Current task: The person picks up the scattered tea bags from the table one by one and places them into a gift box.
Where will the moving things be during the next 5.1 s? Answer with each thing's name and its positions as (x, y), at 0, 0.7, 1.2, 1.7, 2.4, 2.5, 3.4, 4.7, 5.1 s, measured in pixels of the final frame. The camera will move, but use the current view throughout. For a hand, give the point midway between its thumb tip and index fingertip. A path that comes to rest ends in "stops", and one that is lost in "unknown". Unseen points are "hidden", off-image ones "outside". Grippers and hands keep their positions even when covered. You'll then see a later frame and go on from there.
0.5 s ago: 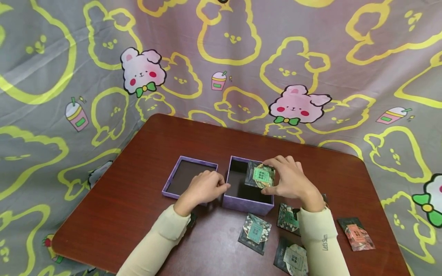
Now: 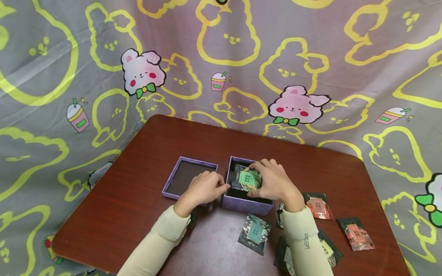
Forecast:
light green tea bag: (247, 179) (240, 190) stops
right hand: (248, 181) (245, 185) (243, 188) (248, 181) (303, 182) (305, 183) (316, 198) (316, 204) (318, 205)

